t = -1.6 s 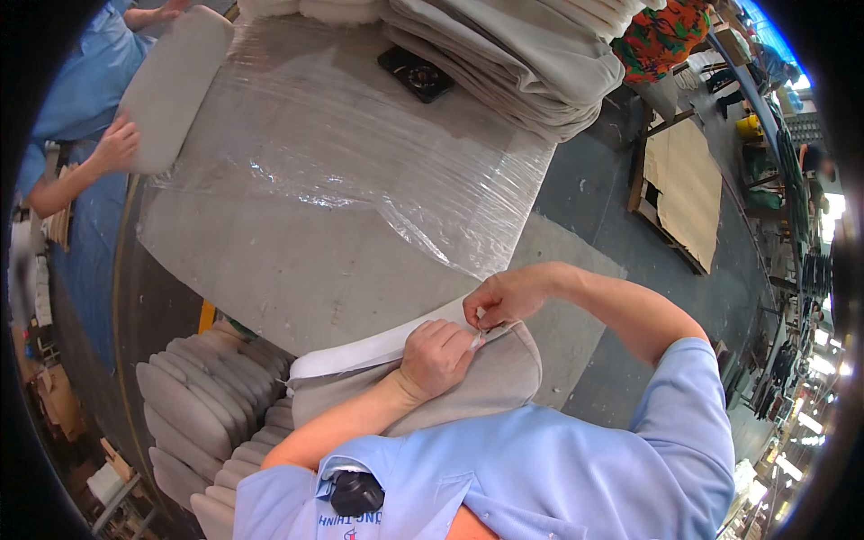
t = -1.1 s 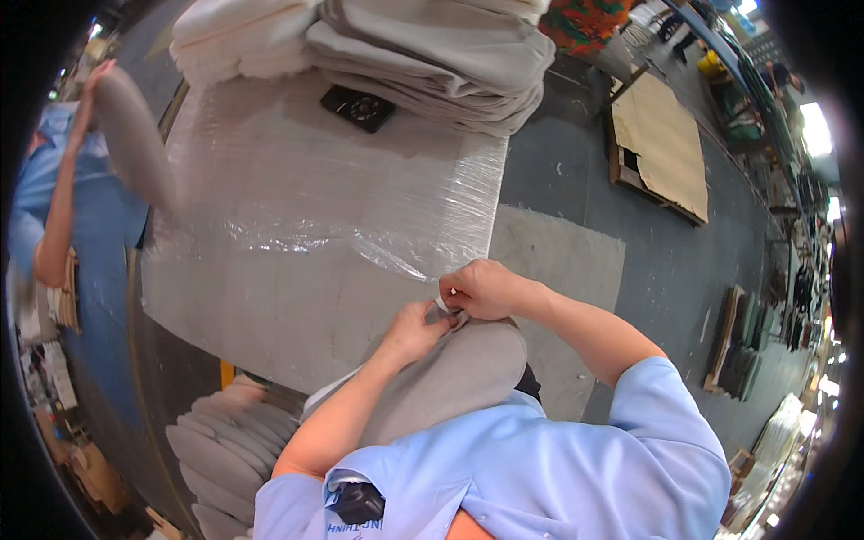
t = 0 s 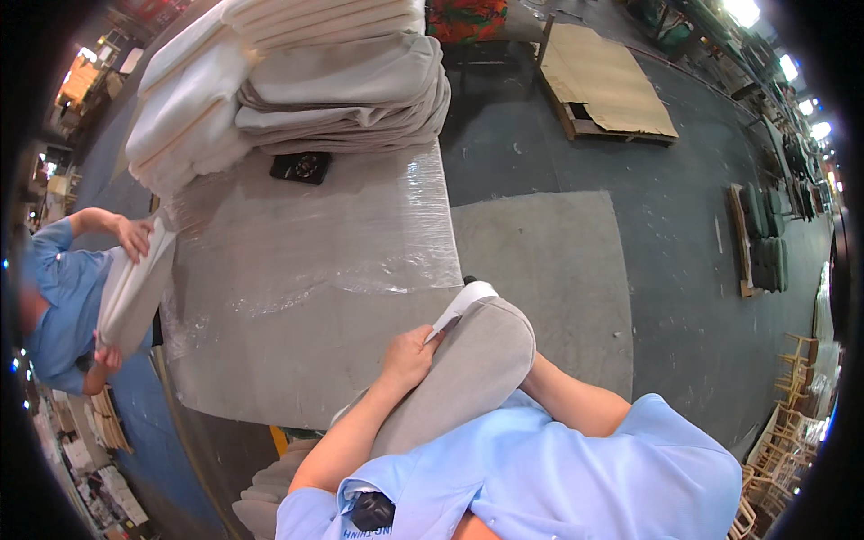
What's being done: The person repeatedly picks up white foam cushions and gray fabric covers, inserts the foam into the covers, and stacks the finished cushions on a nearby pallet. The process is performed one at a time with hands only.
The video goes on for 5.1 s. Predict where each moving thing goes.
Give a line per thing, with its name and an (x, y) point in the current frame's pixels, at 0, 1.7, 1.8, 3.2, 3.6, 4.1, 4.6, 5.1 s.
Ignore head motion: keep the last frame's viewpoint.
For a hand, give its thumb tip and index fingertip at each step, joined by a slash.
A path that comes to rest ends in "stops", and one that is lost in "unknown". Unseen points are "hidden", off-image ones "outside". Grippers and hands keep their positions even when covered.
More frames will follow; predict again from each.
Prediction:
gray fabric-covered foam cushion: (452, 375) (464, 369) (466, 366) (461, 356) (482, 352) (482, 357) (484, 363) (484, 365)
left hand: (441, 332)/(434, 343) (460, 300)/(459, 307) (461, 298)/(461, 304) (456, 300)/(458, 297) (464, 312)/(481, 299) (465, 317)/(484, 303) (471, 321)/(490, 307) (476, 326)/(491, 312)
right hand: (494, 306)/(468, 314) (504, 300)/(491, 307) (500, 300)/(491, 306) (521, 280)/(512, 280) (501, 288)/(492, 294) (503, 298)/(499, 303) (504, 282)/(495, 285) (514, 301)/(506, 307)

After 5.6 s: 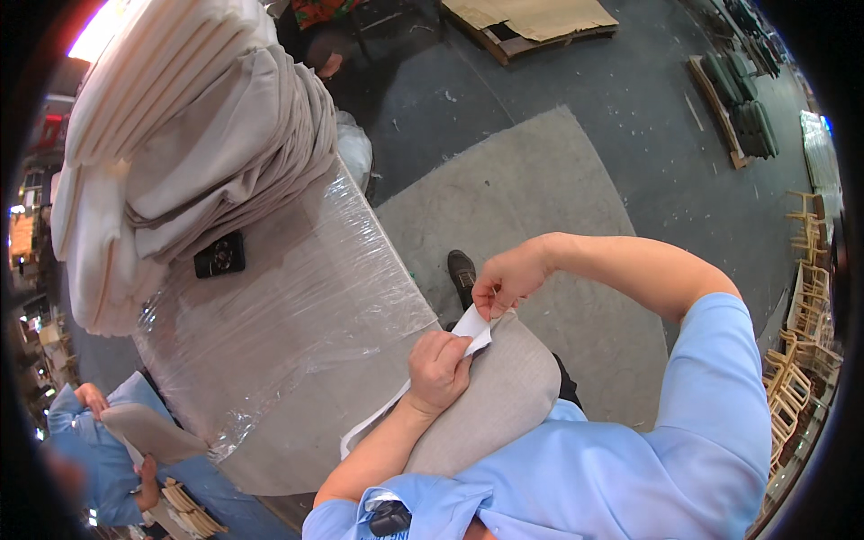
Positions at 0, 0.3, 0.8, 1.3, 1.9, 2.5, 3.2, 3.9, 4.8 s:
gray fabric-covered foam cushion: (483, 401) (482, 407) (488, 406) (490, 402) (487, 406) (480, 404) (477, 400) (463, 401) (460, 405)
left hand: (464, 351)/(467, 341) (475, 340)/(468, 343) (493, 326)/(482, 333) (489, 317)/(480, 332) (484, 327)/(474, 334) (513, 334)/(516, 326) (476, 369)/(471, 334) (449, 367)/(458, 348) (444, 352)/(447, 358)
right hand: (493, 318)/(496, 317) (490, 327)/(498, 324) (504, 320)/(509, 319) (500, 315)/(510, 323) (487, 332)/(485, 338) (489, 337)/(476, 340) (536, 285)/(504, 308) (495, 286)/(465, 296) (484, 286)/(468, 317)

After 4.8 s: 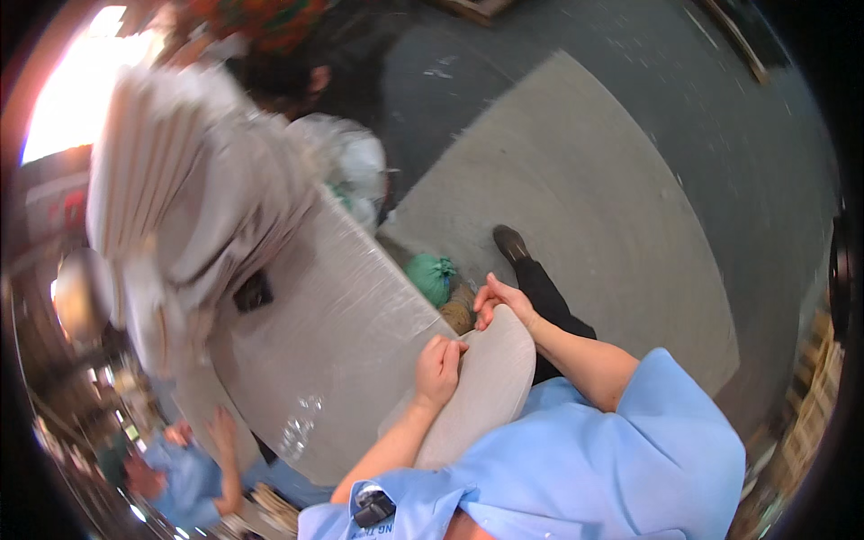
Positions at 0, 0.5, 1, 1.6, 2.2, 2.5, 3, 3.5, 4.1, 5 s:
gray fabric-covered foam cushion: (475, 391) (441, 436) (393, 414) (370, 389) (437, 395) (442, 393) (440, 390) (439, 397) (464, 383) (490, 380)
left hand: (455, 343)/(462, 347) (377, 473)/(386, 453) (367, 424)/(375, 393) (318, 371)/(338, 344) (397, 306)/(411, 302) (492, 281)/(479, 304) (480, 294)/(464, 302) (481, 322)/(464, 313) (505, 309)/(499, 315) (501, 296)/(496, 301)
right hand: (489, 272)/(477, 305) (533, 424)/(476, 413) (429, 413)/(395, 380) (381, 358)/(387, 332) (468, 346)/(463, 335) (482, 330)/(476, 336) (480, 310)/(478, 322) (481, 318)/(478, 327) (502, 310)/(495, 320) (503, 303)/(496, 304)

